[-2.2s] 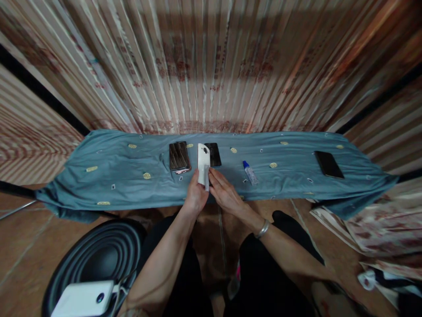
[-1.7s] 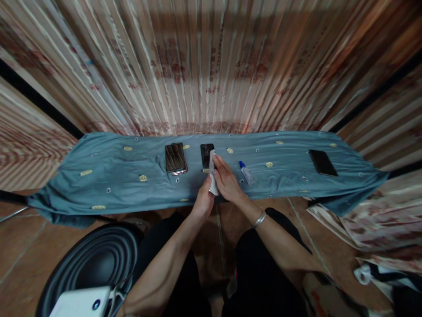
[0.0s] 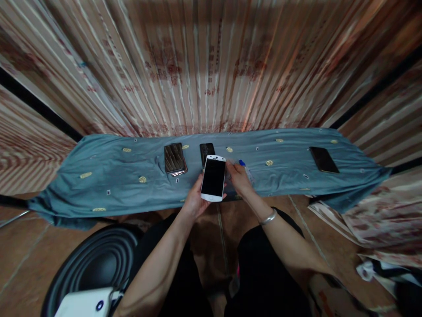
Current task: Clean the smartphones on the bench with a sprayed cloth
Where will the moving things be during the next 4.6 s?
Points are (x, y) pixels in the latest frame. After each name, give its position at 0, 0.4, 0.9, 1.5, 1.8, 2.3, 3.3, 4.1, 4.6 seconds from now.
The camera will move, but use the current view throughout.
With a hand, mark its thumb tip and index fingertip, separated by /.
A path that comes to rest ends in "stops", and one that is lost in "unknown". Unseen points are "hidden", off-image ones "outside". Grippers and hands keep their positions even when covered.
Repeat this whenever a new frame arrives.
white smartphone: (214, 178) (209, 178) (211, 182) (204, 175) (203, 173) (193, 173) (211, 186) (211, 180) (206, 176)
small white cleaning cloth: (213, 162) (214, 161) (212, 163) (197, 182) (195, 181) (199, 180) (209, 162) (220, 166) (215, 173)
left hand: (202, 175)/(214, 171) (201, 174)/(211, 168) (202, 173)/(215, 166) (189, 171)/(206, 168) (185, 170)/(205, 167) (176, 169)/(196, 162) (202, 177)/(212, 171) (203, 175)/(209, 168) (196, 172)/(204, 166)
right hand: (224, 160)/(221, 169) (212, 175)/(213, 157) (210, 178)/(210, 157) (202, 194)/(194, 177) (203, 197)/(189, 186) (208, 194)/(195, 186) (213, 174)/(203, 164) (220, 166)/(216, 159) (217, 174)/(212, 165)

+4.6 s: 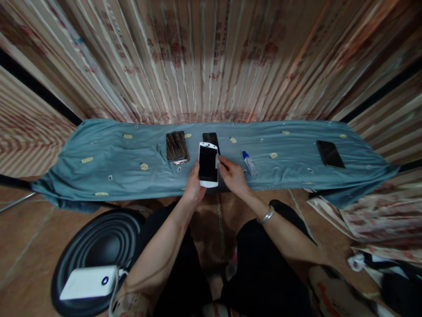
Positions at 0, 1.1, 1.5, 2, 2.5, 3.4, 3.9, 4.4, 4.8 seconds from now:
white smartphone: (208, 165) (202, 165) (205, 161) (213, 172) (213, 170) (201, 164) (210, 167) (218, 177) (216, 171)
small white cleaning cloth: (218, 162) (206, 174) (200, 174) (211, 156) (216, 154) (202, 171) (203, 164) (218, 152) (226, 156)
left hand: (199, 161)/(206, 155) (187, 158)/(206, 155) (188, 158)/(207, 154) (201, 163)/(216, 156) (200, 162)/(213, 154) (182, 158)/(203, 153) (194, 162)/(211, 158) (210, 167)/(217, 162) (207, 163)/(214, 159)
right hand: (220, 163)/(215, 155) (211, 185)/(199, 179) (207, 185)/(195, 176) (215, 168)/(207, 156) (220, 165)/(213, 152) (208, 186)/(196, 176) (209, 176)/(199, 165) (224, 162)/(214, 149) (228, 158)/(220, 151)

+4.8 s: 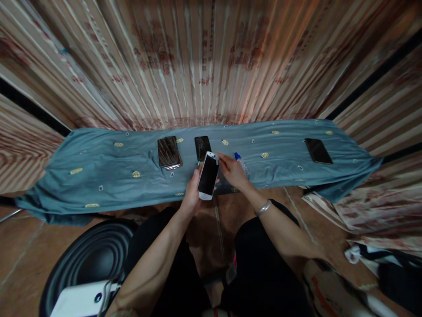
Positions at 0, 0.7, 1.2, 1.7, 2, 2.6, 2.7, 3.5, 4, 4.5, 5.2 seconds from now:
white smartphone: (208, 175) (194, 167) (183, 166) (187, 166) (187, 167) (189, 166) (190, 166) (203, 178) (200, 172) stops
small white cleaning cloth: (218, 159) (204, 173) (193, 194) (198, 178) (191, 178) (184, 181) (184, 181) (199, 158) (194, 165) (205, 157) (199, 163)
left hand: (198, 167)/(206, 163) (185, 163)/(188, 156) (170, 161)/(179, 153) (178, 163)/(180, 153) (181, 164)/(182, 155) (175, 163)/(186, 157) (173, 163)/(187, 157) (190, 166)/(204, 158) (185, 164)/(199, 159) (190, 164)/(203, 158) (186, 164)/(201, 159)
right hand: (220, 161)/(212, 155) (200, 170)/(200, 171) (191, 189)/(189, 191) (203, 182)/(194, 174) (197, 186)/(187, 178) (190, 190)/(180, 182) (190, 191)/(181, 182) (204, 167)/(196, 156) (202, 176)/(190, 164) (211, 166)/(202, 153) (207, 173)/(195, 161)

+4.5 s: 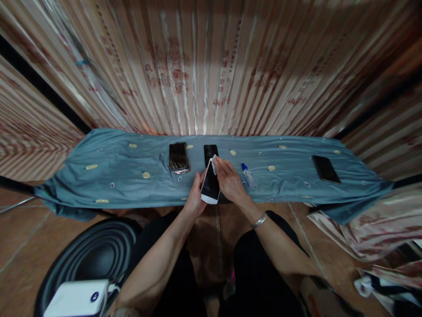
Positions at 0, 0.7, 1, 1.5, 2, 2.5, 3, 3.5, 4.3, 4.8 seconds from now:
white smartphone: (211, 180) (208, 179) (205, 174) (199, 173) (206, 176) (210, 182) (208, 183) (201, 174) (197, 172) (202, 176)
small white cleaning cloth: (214, 164) (209, 169) (199, 181) (204, 178) (216, 167) (216, 159) (209, 162) (191, 181) (200, 178) (209, 170)
left hand: (200, 170)/(212, 165) (196, 169)/(211, 165) (190, 167)/(204, 165) (185, 166)/(198, 161) (194, 169)/(207, 166) (201, 173)/(212, 168) (198, 170)/(210, 164) (185, 166)/(199, 166) (181, 167)/(195, 160) (188, 168)/(201, 164)
right hand: (219, 173)/(212, 160) (215, 180)/(204, 167) (207, 192)/(196, 180) (211, 188)/(201, 177) (221, 175)/(213, 163) (221, 171)/(213, 158) (213, 175)/(204, 162) (199, 195)/(187, 183) (207, 187)/(197, 177) (214, 179)/(206, 169)

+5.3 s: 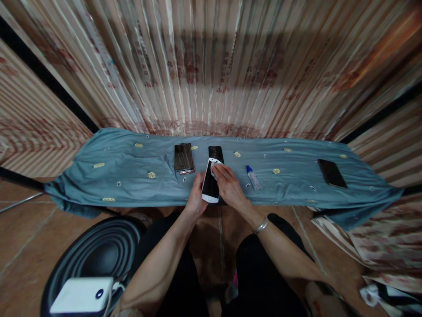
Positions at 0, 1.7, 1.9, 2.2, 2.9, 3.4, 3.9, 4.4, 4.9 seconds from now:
white smartphone: (212, 180) (211, 175) (210, 176) (211, 177) (219, 183) (228, 189) (224, 183) (216, 180) (218, 182)
small white cleaning cloth: (214, 167) (224, 188) (225, 189) (225, 189) (226, 172) (228, 166) (228, 169) (219, 177) (222, 168)
left hand: (200, 171)/(214, 167) (206, 169)/(208, 165) (209, 173)/(204, 165) (222, 183)/(211, 169) (228, 191)/(221, 173) (231, 191)/(230, 180) (227, 183)/(228, 180) (220, 177)/(221, 173) (219, 177)/(221, 178)
right hand: (219, 178)/(209, 166) (221, 182)/(220, 179) (222, 181)/(220, 178) (221, 181)/(219, 176) (229, 178)/(222, 164) (234, 172)/(226, 162) (230, 176)/(225, 160) (224, 185)/(214, 170) (224, 179)/(219, 164)

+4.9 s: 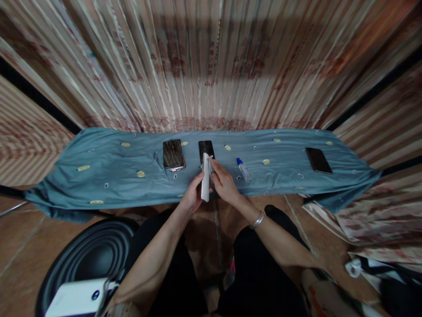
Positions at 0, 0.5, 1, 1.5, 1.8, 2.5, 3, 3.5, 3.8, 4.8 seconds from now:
white smartphone: (206, 177) (205, 178) (203, 178) (203, 180) (202, 179) (192, 174) (192, 174) (196, 176) (202, 179) (206, 182)
small white cleaning cloth: (210, 163) (211, 160) (206, 160) (202, 160) (208, 159) (199, 181) (190, 191) (192, 181) (198, 167) (204, 164)
left hand: (206, 171)/(209, 173) (203, 171)/(208, 172) (199, 170)/(205, 169) (201, 171)/(207, 169) (198, 170)/(205, 170) (184, 165)/(198, 163) (182, 167)/(201, 164) (188, 168)/(201, 167) (195, 172)/(202, 165) (202, 171)/(208, 168)
right hand: (212, 174)/(207, 159) (213, 172)/(208, 157) (211, 175)/(204, 159) (209, 176)/(201, 160) (212, 174)/(205, 158) (209, 191)/(195, 181) (202, 205)/(186, 196) (202, 192)/(188, 182) (205, 181)/(195, 169) (211, 177)/(201, 164)

